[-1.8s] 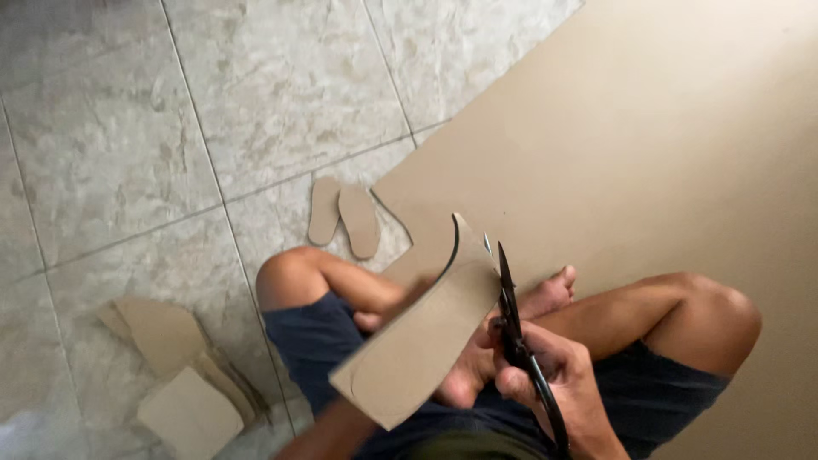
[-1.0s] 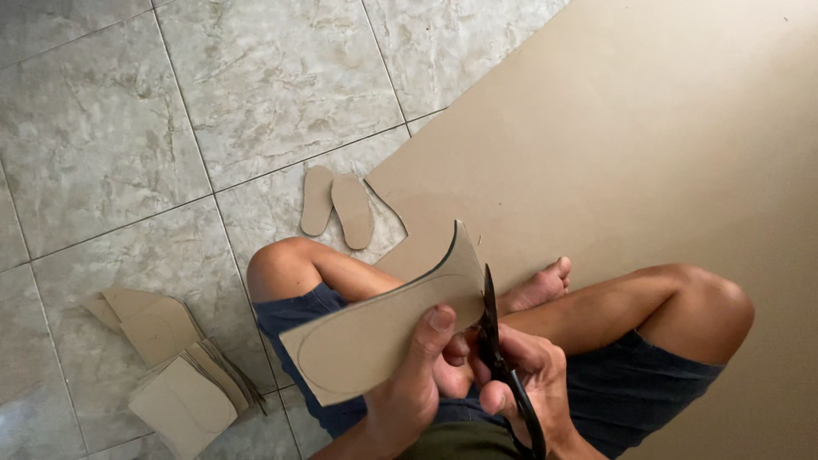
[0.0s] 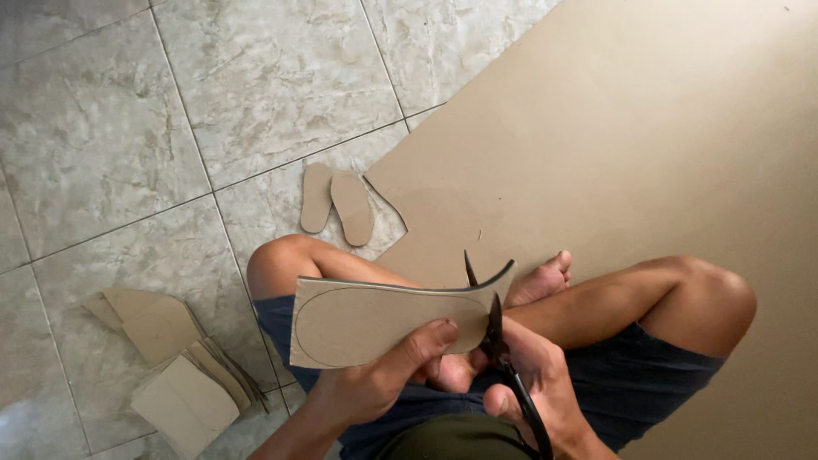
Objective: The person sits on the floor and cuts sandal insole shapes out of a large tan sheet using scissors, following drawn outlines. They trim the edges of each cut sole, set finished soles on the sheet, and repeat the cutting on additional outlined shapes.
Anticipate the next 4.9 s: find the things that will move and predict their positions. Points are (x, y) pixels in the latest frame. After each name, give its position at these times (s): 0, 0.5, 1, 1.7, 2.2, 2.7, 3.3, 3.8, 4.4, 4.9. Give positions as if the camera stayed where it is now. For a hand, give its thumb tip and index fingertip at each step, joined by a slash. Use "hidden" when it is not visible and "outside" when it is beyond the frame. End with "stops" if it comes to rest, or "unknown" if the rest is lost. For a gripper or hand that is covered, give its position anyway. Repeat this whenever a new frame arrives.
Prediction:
black scissors: (500, 355) (494, 364) (499, 354) (497, 359) (509, 370) (511, 352) (505, 356) (503, 362) (500, 363) (487, 369)
tan insole with dark underside: (386, 322) (379, 306) (395, 255) (411, 274) (435, 299) (453, 327) (453, 342) (453, 371) (432, 384) (371, 359)
thin curved trimming strip: hidden hidden hidden hidden hidden hidden (501, 318) (511, 303) (512, 289) (420, 256)
left hand: (438, 330)/(444, 337) (430, 330)/(428, 342) (405, 273)/(414, 291) (415, 293)/(428, 319) (443, 310)/(449, 336) (447, 317)/(458, 321) (437, 306)/(453, 293) (443, 319)/(460, 311) (445, 344)/(463, 328) (399, 308)/(431, 316)
right hand: (502, 406)/(472, 343) (489, 414)/(477, 367) (488, 404)/(476, 363) (473, 397)/(478, 370) (473, 382)/(476, 324) (481, 387)/(483, 334) (476, 387)/(477, 357) (472, 374)/(473, 351) (476, 393)/(485, 381) (469, 401)/(469, 380)

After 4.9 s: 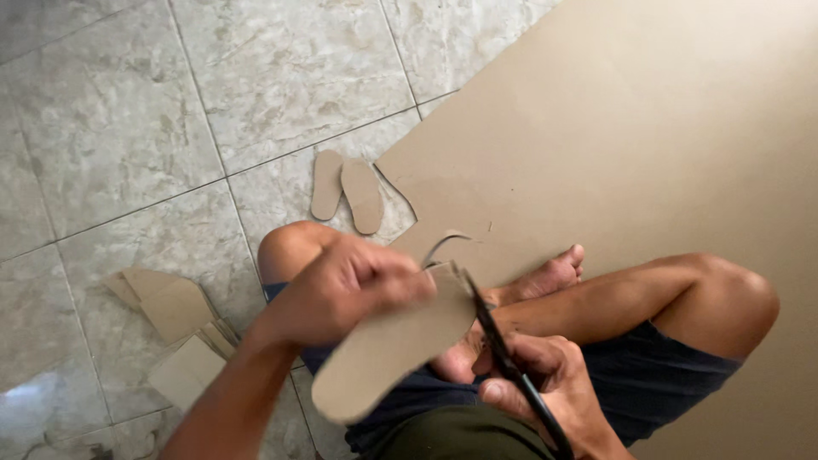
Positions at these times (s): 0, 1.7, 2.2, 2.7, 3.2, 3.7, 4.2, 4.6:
black scissors: (504, 358) hidden (505, 256) (522, 285) (515, 302) (506, 306) (507, 319) (499, 321)
tan insole with dark underside: (394, 342) (259, 201) (402, 199) (406, 239) (401, 254) (391, 253) (392, 267) (387, 261)
thin curved trimming strip: (444, 243) hidden hidden hidden (476, 188) (466, 191) (502, 219) (484, 244)
left hand: (422, 293)/(453, 302) (263, 162)/(281, 153) (443, 197)/(451, 188) (462, 225)/(478, 234) (449, 244)/(463, 251) (439, 255)/(446, 275) (437, 274)/(443, 285) (431, 277)/(437, 287)

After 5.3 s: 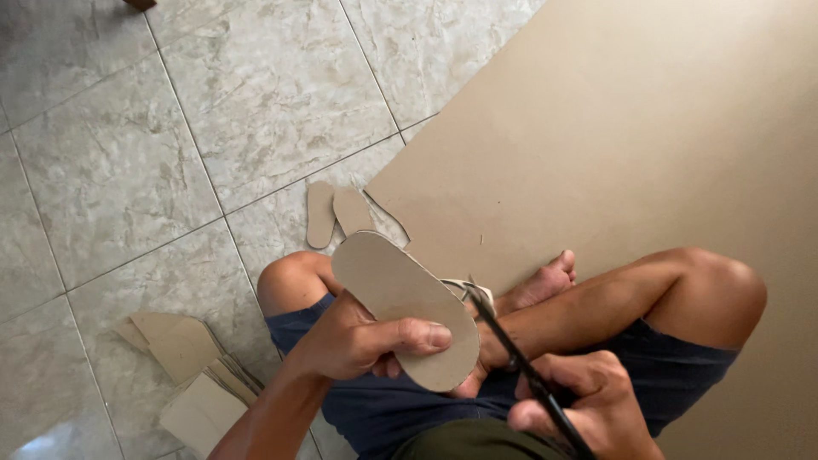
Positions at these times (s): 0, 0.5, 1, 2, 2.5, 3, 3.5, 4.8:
black scissors: (528, 371) (581, 314) (555, 302) (499, 241) (448, 268) (425, 235) (448, 195) (545, 152)
tan insole with dark underside: (406, 307) (499, 309) (491, 293) (435, 212) (322, 205) (368, 228) (408, 189) hidden
tan cut insole: (353, 211) (353, 211) (353, 211) (353, 211) (349, 212) (392, 222) (434, 184) hidden
tan cut insole: (320, 215) (320, 215) (320, 215) (320, 215) (320, 215) (320, 215) (320, 215) (520, 142)
thin curved trimming strip: (473, 289) (438, 222) stops
left hand: (437, 330)/(441, 337) (486, 287)/(534, 262) (472, 299)/(479, 273) (290, 223)/(298, 213) (336, 205)/(282, 182) (358, 214)/(365, 183) (383, 183)/(382, 160) (274, 299)/(261, 280)
right hand: (515, 416)/(534, 395) (537, 343)/(526, 335) (542, 313)/(508, 308) (433, 252)/(435, 245) (417, 271)/(422, 266) (392, 250)/(404, 234) (419, 200)/(425, 199) (507, 149)/(534, 161)

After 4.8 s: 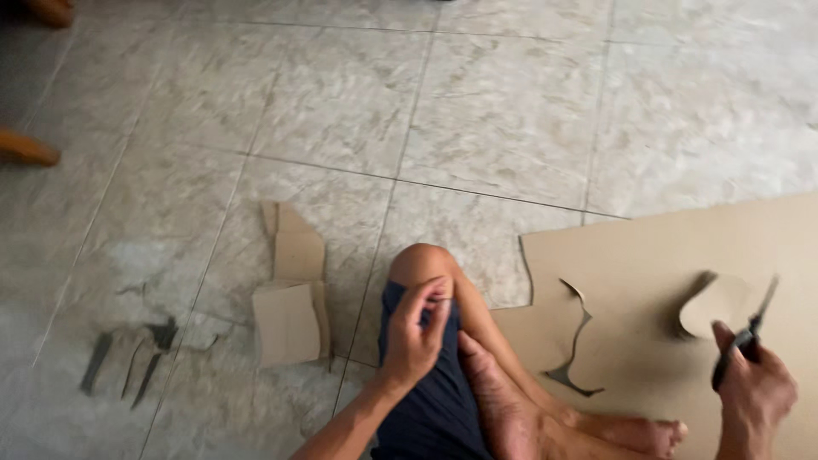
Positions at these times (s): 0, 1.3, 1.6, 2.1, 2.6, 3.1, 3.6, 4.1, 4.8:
black scissors: (748, 337) (668, 438) outside outside (715, 438) (636, 436) (647, 449) (611, 443) outside
tan cut insole: (712, 307) (747, 338) stops
tan piece with insole outline: (286, 325) (594, 370) outside outside (629, 367) (569, 251) (590, 300) (579, 305) (555, 356)
thin curved trimming strip: (575, 342) (575, 342) (575, 342) (693, 357) (584, 276) (654, 295) stops
left hand: (449, 294)/(446, 273) (618, 373)/(619, 338) (767, 327)/(753, 289) (646, 421)/(696, 403) (547, 269)/(556, 249) (601, 310)/(597, 319) (629, 371)/(620, 387) (619, 379)/(603, 399) (605, 393)/(592, 420)
right hand: (709, 310)/(725, 336) (636, 431)/(631, 428) outside outside (673, 424)/(678, 439) (635, 435)/(603, 441) outside/(610, 406) outside/(587, 437) outside/(585, 439)

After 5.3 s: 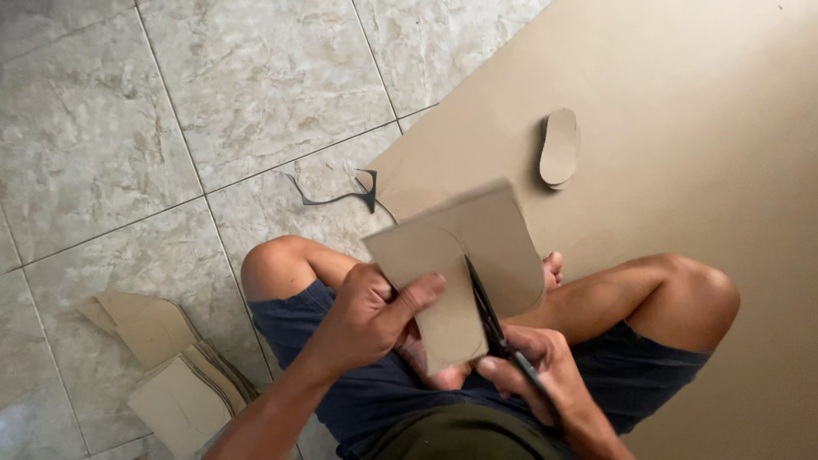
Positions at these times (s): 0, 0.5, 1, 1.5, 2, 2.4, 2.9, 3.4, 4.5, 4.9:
black scissors: (496, 332) (509, 332) (507, 342) (506, 344) (501, 346) (499, 354) (506, 342) (500, 349) (497, 358) (485, 365)
tan piece with insole outline: (437, 281) (458, 304) (455, 324) (456, 342) (439, 359) (428, 371) (416, 324) (405, 333) (392, 319) (378, 280)
tan offcut with insole outline: (502, 249) (521, 246) (527, 266) (534, 280) (529, 305) (521, 320) (515, 300) (424, 262) (450, 242) (469, 250)
left hand: (437, 287)/(442, 303) (450, 281)/(450, 300) (448, 283)/(459, 302) (455, 297)/(463, 310) (457, 315)/(460, 328) (453, 329)/(464, 338) (451, 305)/(465, 304) (455, 324)/(476, 291) (436, 319)/(447, 338) (414, 300)/(416, 294)
right hand: (487, 365)/(492, 368) (486, 349)/(487, 333) (490, 353)/(490, 337) (489, 358)/(497, 346) (481, 371)/(480, 354) (478, 380)/(486, 367) (489, 380)/(482, 350) (492, 382)/(475, 326) (499, 402)/(474, 351) (483, 412)/(466, 374)

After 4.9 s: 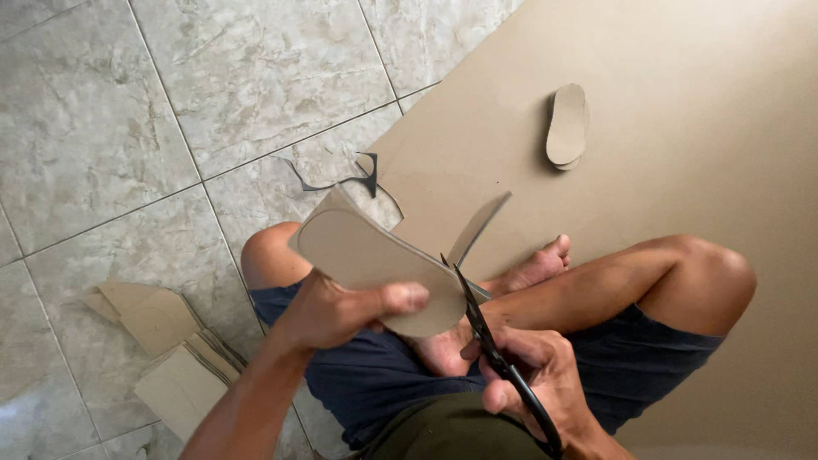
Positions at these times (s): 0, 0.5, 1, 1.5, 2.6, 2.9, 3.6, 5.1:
black scissors: (492, 350) (501, 342) (503, 355) (502, 355) (514, 347) (510, 326) (511, 355) (507, 335)
tan piece with insole outline: (380, 263) (402, 262) (419, 278) (424, 279) (470, 333) (487, 358) (474, 373) (409, 320)
tan offcut with insole outline: (476, 230) (471, 224) (475, 233) (482, 261) (512, 288) (488, 248) (477, 251) (462, 213)
left hand: (418, 284)/(420, 277) (414, 267)/(418, 277) (432, 288)/(441, 298) (425, 274)/(433, 282) (457, 300)/(467, 298) (467, 313)/(476, 309) (468, 326)/(478, 324) (455, 297)/(465, 310)
right hand: (491, 399)/(473, 360) (501, 387)/(483, 350) (492, 400)/(479, 344) (477, 380)/(486, 364) (486, 377)/(500, 357) (489, 376)/(493, 347) (489, 371)/(489, 340) (489, 369)/(480, 331)

